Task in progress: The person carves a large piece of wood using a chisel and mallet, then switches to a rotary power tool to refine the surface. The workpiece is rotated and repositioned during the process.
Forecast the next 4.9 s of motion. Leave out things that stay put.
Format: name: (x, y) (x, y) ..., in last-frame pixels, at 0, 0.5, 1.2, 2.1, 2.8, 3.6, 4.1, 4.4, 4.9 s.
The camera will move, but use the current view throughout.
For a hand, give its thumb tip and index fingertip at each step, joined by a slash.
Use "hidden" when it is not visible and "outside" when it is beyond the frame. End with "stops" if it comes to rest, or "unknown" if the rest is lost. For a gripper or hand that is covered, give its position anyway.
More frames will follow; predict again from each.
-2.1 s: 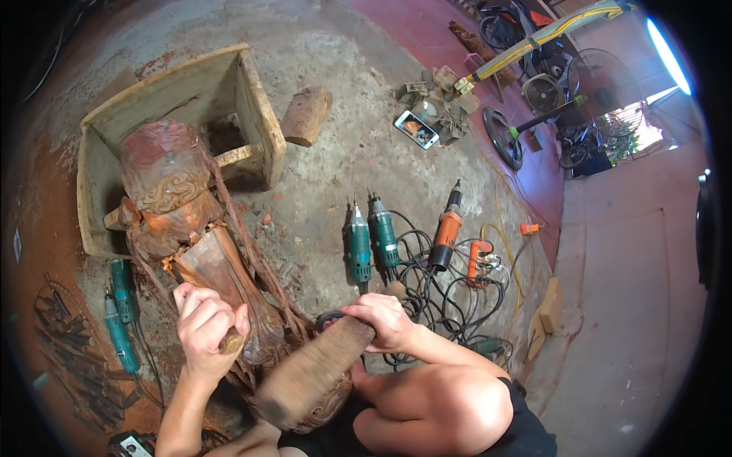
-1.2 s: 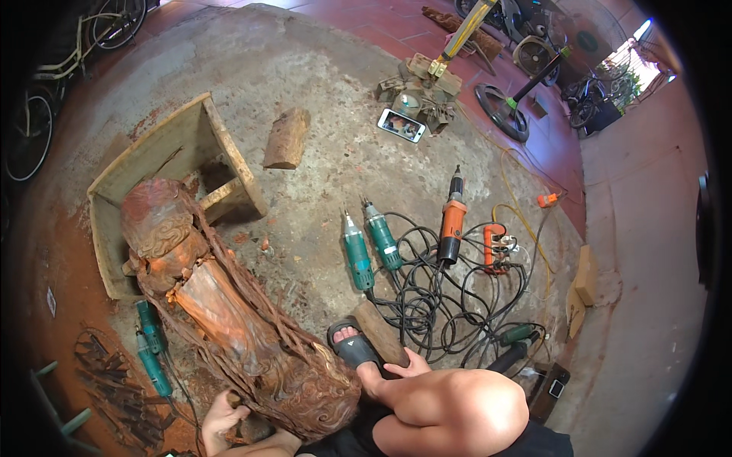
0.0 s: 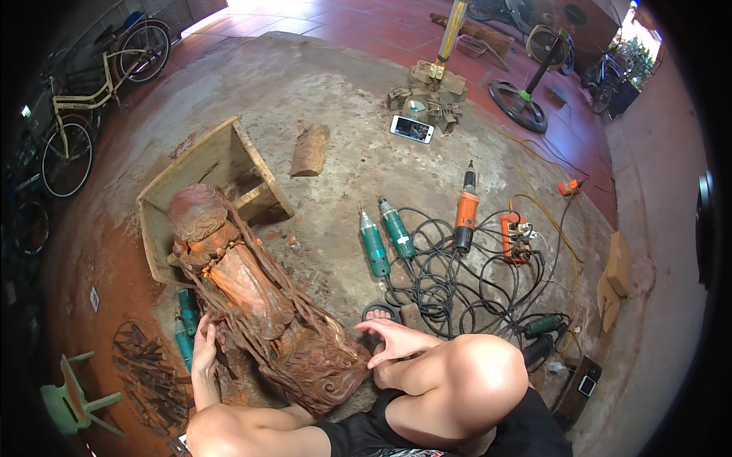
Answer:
large carved wooden statue: (258, 304) (261, 301) (272, 285) (258, 277) stops
wooden club mallet: (414, 319) (414, 319) (414, 319) (414, 319) (410, 255) (427, 243) (403, 242) (408, 232) (403, 255)
wood-handled chisel: (214, 340) (220, 329) (237, 315) (219, 312) (291, 251) (276, 247) (258, 253) (276, 254) (269, 255)
left hand: (211, 322)/(207, 311) (235, 328)/(219, 305) (263, 318)/(229, 299) (230, 300)/(215, 300) (324, 251)/(318, 252) (309, 239)/(304, 241) (296, 245)/(289, 250) (312, 253)/(305, 259) (305, 247)/(298, 253)
right hand: (372, 368)/(361, 331) (383, 389)/(361, 338) (391, 366)/(372, 325) (408, 347)/(415, 320) (401, 287)/(413, 265) (390, 269)/(405, 253) (383, 275)/(396, 249) (386, 272)/(405, 238) (385, 279)/(388, 257)

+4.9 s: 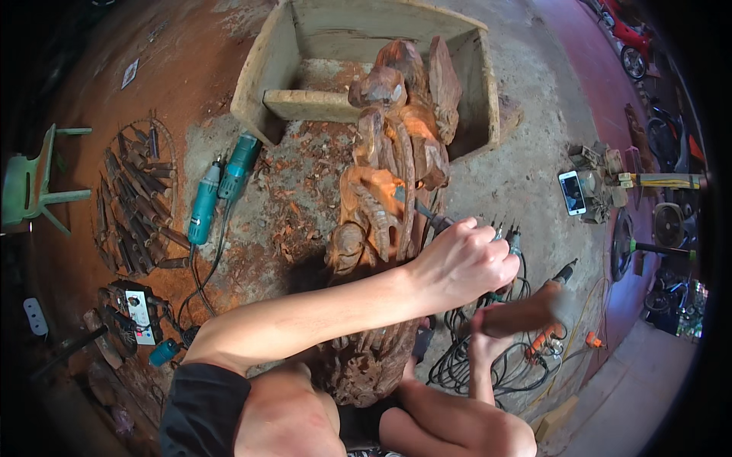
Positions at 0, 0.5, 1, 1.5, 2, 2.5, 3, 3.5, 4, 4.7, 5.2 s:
large carved wooden statue: (380, 222) (380, 222) (380, 222) (380, 222) (380, 239) (433, 289) (392, 234) (414, 236) (393, 223) (400, 224) (400, 224)
wooden club mallet: (517, 316) (527, 339) (524, 346) (475, 369) hidden hidden hidden hidden hidden (433, 364) (449, 360)
wood-handled chisel: (443, 226) (440, 223) (451, 271) (466, 356) (292, 236) (364, 260) (322, 182) (360, 199) (335, 188) (309, 179) (316, 178)
left hand: (497, 268)/(488, 269) (494, 270)/(482, 269) (472, 268)/(471, 267) (513, 317)/(483, 328) (324, 271)/(308, 214) (402, 295)/(382, 259) (356, 193)/(342, 161) (391, 236)/(377, 188) (376, 228)/(345, 190) (356, 192)/(337, 171) (319, 183)/(272, 150)
right hand: (481, 315)/(506, 305) (494, 314)/(519, 308) (472, 323)/(500, 314) (446, 414)/(475, 382) (449, 384)/(450, 363) (447, 408)/(478, 369) (426, 329)/(420, 312) (445, 329)/(426, 316) (427, 311)/(411, 306) (458, 350)/(470, 350) (393, 387)/(405, 377)

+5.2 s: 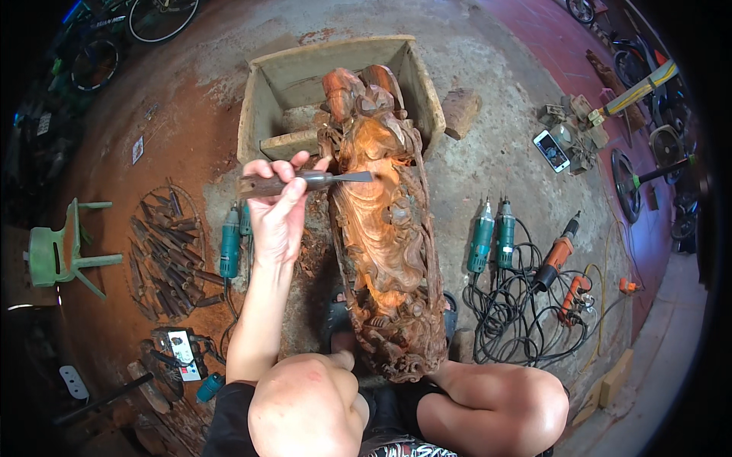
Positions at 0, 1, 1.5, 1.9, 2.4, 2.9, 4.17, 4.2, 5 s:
wooden club mallet: (474, 335) (502, 292) (489, 301) (461, 317) (464, 294) (459, 301) (454, 301) (455, 307) (461, 284)
wood-handled chisel: (300, 182) (369, 219) (376, 216) (374, 210) (370, 208) (374, 211) (359, 203) (361, 201) (264, 155)
left hand: (302, 185)/(268, 170) (405, 274)/(389, 255) (407, 267)/(390, 263) (403, 250)/(390, 250) (396, 242)/(382, 246) (403, 246)/(387, 241) (385, 227)/(378, 230) (380, 227)/(373, 230) (271, 133)/(282, 158)
right hand: (428, 375)/(438, 363) (492, 321)/(513, 290) (487, 316)/(505, 280) (489, 300)/(484, 280) (486, 297)/(482, 267) (484, 304)/(480, 274) (493, 310)/(480, 280) (490, 312)/(476, 279) (464, 325)/(476, 283)

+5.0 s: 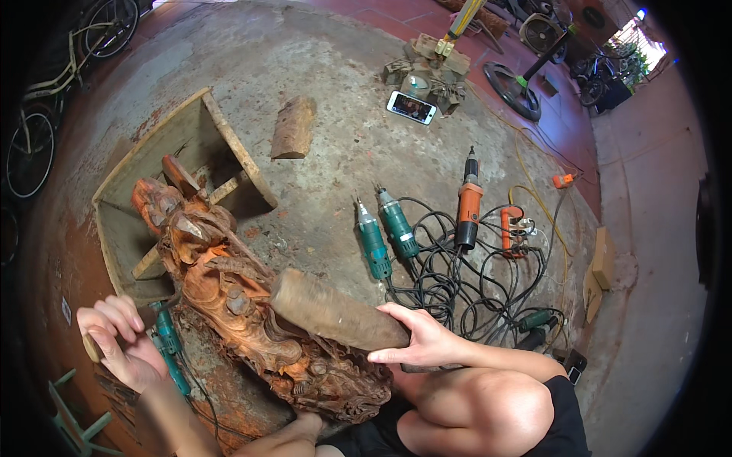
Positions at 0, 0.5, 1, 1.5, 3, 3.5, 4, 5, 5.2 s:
wooden club mallet: (355, 320) (403, 288) (409, 283) (305, 288) (172, 274) (103, 296) (265, 53) (282, 220) (224, 244)
wood-handled chisel: (96, 345) (95, 304) (132, 274) hidden hidden (168, 304) (163, 307) (154, 316) hidden
left hand: (86, 332)/(111, 332) (104, 285)/(116, 296) (152, 251)/(159, 267) (182, 258)/(177, 280) (185, 299)/(172, 290) (182, 282)/(176, 286) (186, 283)/(177, 276) (173, 295)/(150, 288) (203, 299)/(177, 284)
right hand: (373, 363)/(369, 311) (397, 343)/(389, 307) (401, 339)/(395, 300) (381, 283)/(341, 241) (106, 353)/(71, 338) (116, 377)/(77, 361) (172, 366)/(148, 353) (316, 322)/(206, 271) (241, 348)/(106, 315)

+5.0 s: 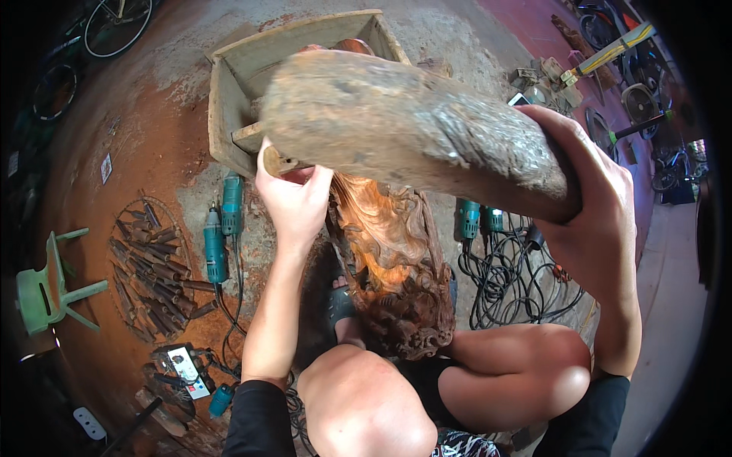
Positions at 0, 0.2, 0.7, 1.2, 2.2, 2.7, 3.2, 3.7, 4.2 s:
large carved wooden statue: (380, 223) (380, 223) (380, 223) (380, 223) (396, 207) (417, 222) (351, 223) (335, 221) (339, 216)
wooden club mallet: (446, 137) (398, 129) (409, 124) (344, 146) (470, 295) stops
wood-handled chisel: (286, 163) hidden hidden hidden (311, 170) (293, 149) (249, 166) (243, 172) hidden
left hand: (327, 150)/(302, 133) (330, 176)/(306, 152) (348, 149)/(316, 121) (340, 185)/(331, 181) (337, 179)/(317, 139) (324, 177)/(290, 131) (268, 195)/(266, 159) (265, 200)/(267, 164) (269, 210)/(260, 185)
right hand: (538, 191)/(524, 111) (530, 171)/(504, 71) (506, 99)/(416, 42) (486, 90)/(419, 5) (500, 361)/(502, 343) (443, 310)/(449, 300) (413, 282)/(407, 282) (388, 271)/(366, 290) (418, 262)/(410, 271)

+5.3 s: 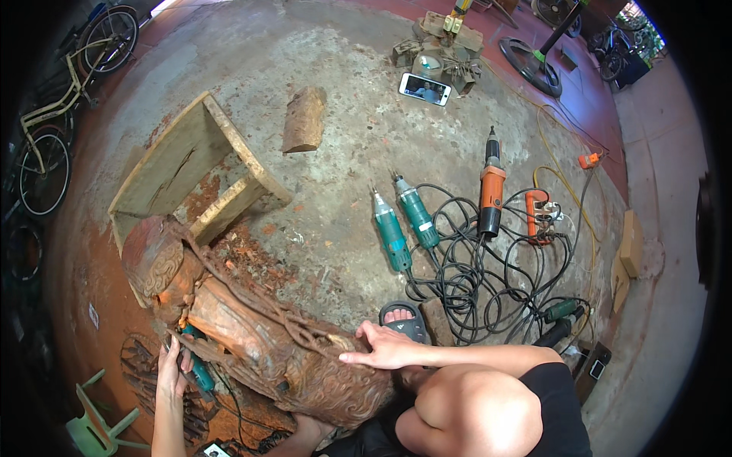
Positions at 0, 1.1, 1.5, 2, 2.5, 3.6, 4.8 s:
large carved wooden statue: (249, 334) (242, 338) (246, 314) (253, 313) (260, 309) (264, 297) (264, 297)
wooden club mallet: (436, 322) (436, 322) (436, 322) (436, 322) (436, 322) (436, 322) (476, 238)
wood-handled chisel: (175, 348) (116, 257) (139, 213) (135, 298) (270, 400) (192, 353) (250, 295)
left hand: (173, 334)/(181, 334) (135, 253)/(130, 253) (159, 213)/(151, 205) (155, 296)/(149, 285) (280, 402)/(284, 395) (212, 354)/(205, 355) (268, 295)/(258, 291)
right hand: (343, 357)/(363, 336) (331, 373)/(334, 331) (341, 380)/(343, 332) (337, 378)/(342, 328) (361, 372)/(357, 336) (439, 340)/(458, 319) (420, 270)/(420, 241)

